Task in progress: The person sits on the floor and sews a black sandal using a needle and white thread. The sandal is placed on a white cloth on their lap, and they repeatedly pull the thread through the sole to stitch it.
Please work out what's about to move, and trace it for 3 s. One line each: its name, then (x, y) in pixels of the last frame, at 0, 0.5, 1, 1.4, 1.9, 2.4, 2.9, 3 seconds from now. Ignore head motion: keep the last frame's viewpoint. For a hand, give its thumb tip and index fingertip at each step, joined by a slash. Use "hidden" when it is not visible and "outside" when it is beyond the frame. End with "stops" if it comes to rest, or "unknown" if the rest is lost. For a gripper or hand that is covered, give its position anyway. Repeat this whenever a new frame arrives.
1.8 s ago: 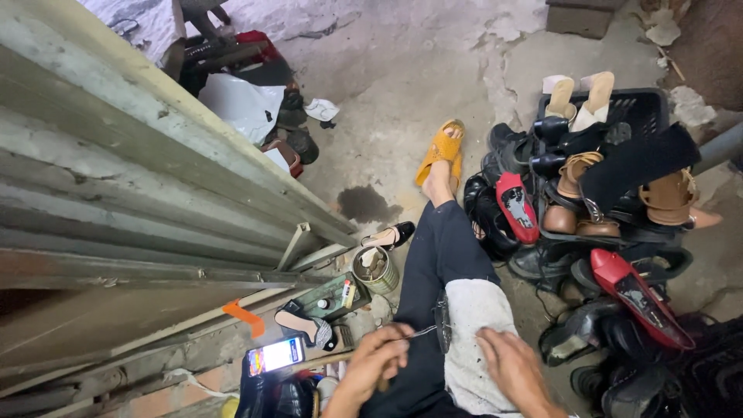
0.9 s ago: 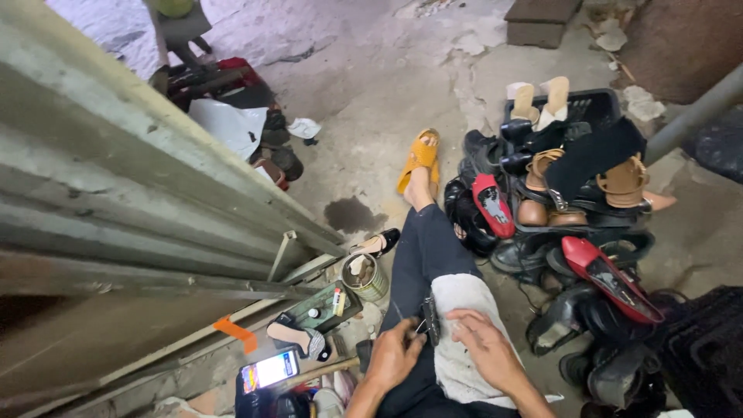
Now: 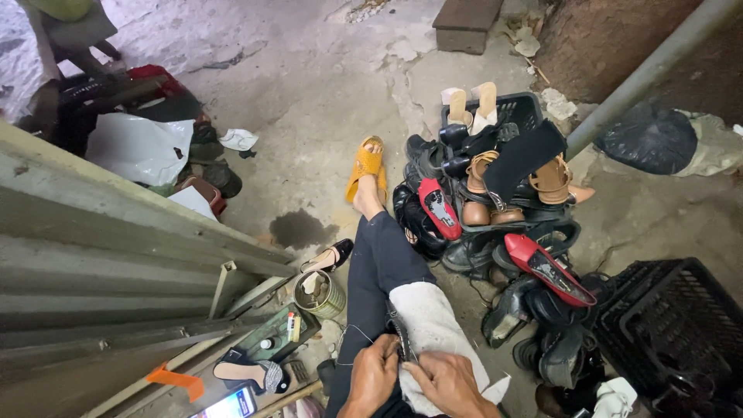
black sandal with white stitching: (402, 334) (406, 332) (424, 336) (424, 320) (426, 313) (424, 317) (422, 320) (415, 330)
sewing awl needle: (391, 348) (397, 350) (375, 342) (431, 339) (454, 336) (454, 340) (431, 343) (420, 346)
white thread: (359, 331) (354, 333) (341, 336) hidden hidden hidden hidden hidden
left hand: (391, 354)/(398, 342) (399, 354)/(405, 342) (364, 362)/(365, 341) (414, 364)/(423, 339) (435, 361)/(446, 337) (435, 364)/(447, 340) (408, 367)/(428, 342) (398, 362)/(418, 344)
right hand: (407, 364)/(432, 378) (409, 357)/(419, 358) (461, 348)/(460, 345) (467, 341)/(470, 364) (476, 340)/(474, 367) (473, 344)/(472, 369) (452, 351)/(461, 356) (435, 351)/(450, 361)

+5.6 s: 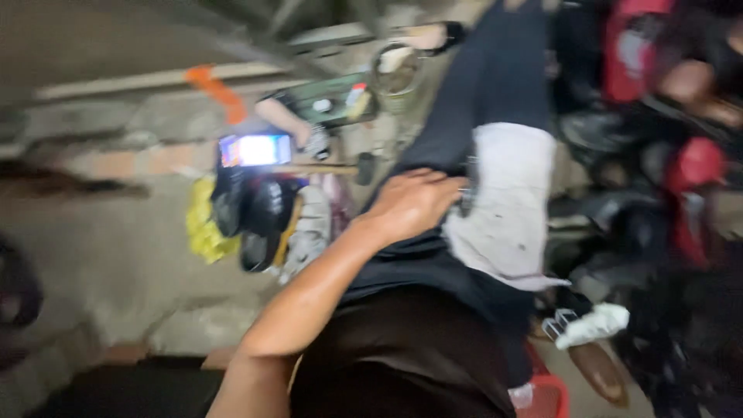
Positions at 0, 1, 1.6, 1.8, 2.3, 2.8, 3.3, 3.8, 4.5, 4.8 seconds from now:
black sandal with white stitching: (468, 188) (506, 184) (508, 183) (508, 183) (481, 180) (493, 183) (507, 181) (495, 187) (473, 185) (473, 185)
sewing awl needle: hidden hidden (385, 179) (413, 186) (437, 190) (465, 217) (488, 188) (348, 184) (452, 188) (448, 193)
white thread: hidden hidden (446, 179) (452, 177) (453, 187) (458, 177) (435, 168) (414, 187) (448, 190) (464, 192)
left hand: (457, 192)/(469, 185) (468, 189)/(467, 194) (406, 191)/(375, 194) (432, 195)/(411, 199) (455, 192)/(454, 182) (481, 217)/(467, 228) (494, 194)/(493, 187) (348, 177)/(346, 186) (460, 196)/(465, 173) (457, 193)/(463, 189)

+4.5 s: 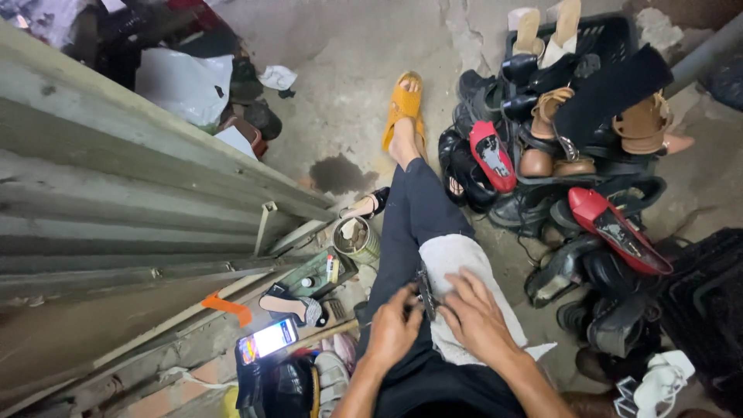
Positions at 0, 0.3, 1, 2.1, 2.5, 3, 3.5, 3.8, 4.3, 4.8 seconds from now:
black sandal with white stitching: (425, 294) (425, 294) (434, 295) (453, 281) (438, 282) (439, 286) (458, 284) (444, 300) (444, 297) (431, 297)
sewing awl needle: (411, 303) (409, 309) (418, 309) (460, 287) (482, 299) (483, 305) (469, 301) hidden hidden hidden
white thread: (406, 307) (415, 303) hidden (390, 296) (395, 295) (401, 293) (406, 292) hidden hidden hidden
left hand: (419, 307)/(416, 288) (414, 305)/(420, 301) (420, 311)/(426, 310) (445, 318)/(450, 290) (459, 328)/(474, 305) (460, 329)/(475, 308) (441, 324)/(460, 306) (419, 318)/(441, 302) (428, 309)/(447, 296) (406, 307)/(418, 300)
right hand: (443, 309)/(443, 295) (460, 290)/(461, 313) (432, 320)/(446, 294) (495, 302)/(497, 313) (496, 308)/(488, 332) (497, 313)/(491, 334) (481, 311)/(494, 320) (449, 315)/(460, 315) (446, 314)/(458, 309) (493, 283)/(499, 270)

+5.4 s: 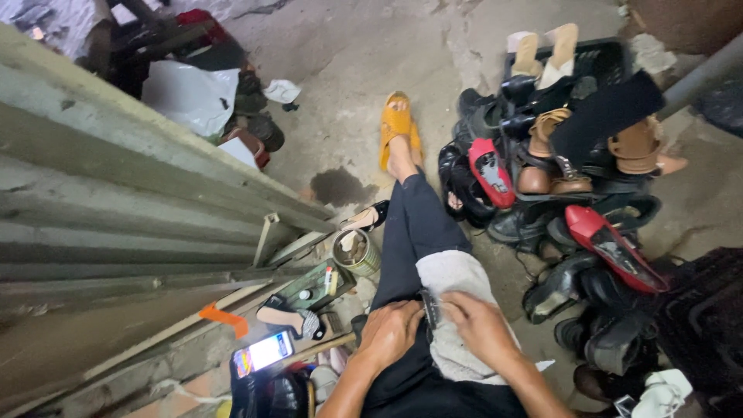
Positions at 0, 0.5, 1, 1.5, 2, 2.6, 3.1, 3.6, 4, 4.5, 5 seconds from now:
sewing awl needle: hidden (408, 316) (398, 318) hidden hidden hidden (419, 314) (420, 312) (420, 310) (421, 308) (413, 312)
white thread: hidden (431, 311) (418, 311) (406, 311) (419, 313) (426, 311) (431, 310) (431, 317) (394, 306) (433, 314) (430, 310)
left hand: (420, 312)/(419, 315) (420, 322)/(406, 323) (408, 319)/(403, 307) (399, 312)/(400, 321) (410, 311)/(401, 339) (410, 335)/(415, 335) (424, 321)/(424, 310) (427, 328)/(429, 330) (440, 322)/(446, 317) (429, 317)/(424, 320) (424, 315)/(430, 313)
right hand: (445, 309)/(439, 304) (444, 317)/(432, 289) (442, 327)/(432, 326) (417, 334)/(415, 293) (428, 324)/(425, 288) (441, 326)/(437, 289) (443, 326)/(439, 287) (443, 317)/(439, 288) (445, 316)/(440, 285) (445, 323)/(442, 288) (442, 325)/(441, 288)

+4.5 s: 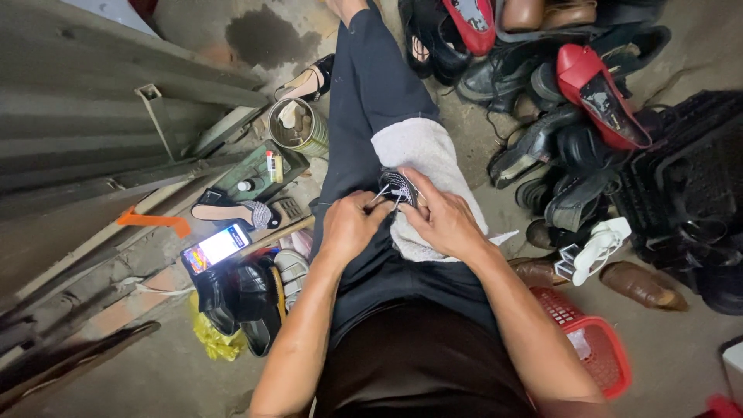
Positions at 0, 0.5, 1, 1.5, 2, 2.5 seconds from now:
black sandal with white stitching: (398, 188) (395, 189) (385, 195) stops
sewing awl needle: (378, 195) (369, 202) (219, 310) (329, 217) (363, 210) (363, 212)
white thread: (392, 201) (389, 197) (305, 229) (362, 201) (377, 199) hidden
left hand: (389, 205)/(383, 208) (382, 204)/(389, 201) (209, 273)/(210, 284) (344, 211)/(338, 197) (374, 206)/(378, 197) (368, 211)/(377, 200)
right hand: (406, 211)/(402, 170) (403, 215)/(401, 171) (416, 207)/(425, 199) (408, 199)/(406, 175) (431, 170)/(437, 191) (383, 224)/(397, 193)

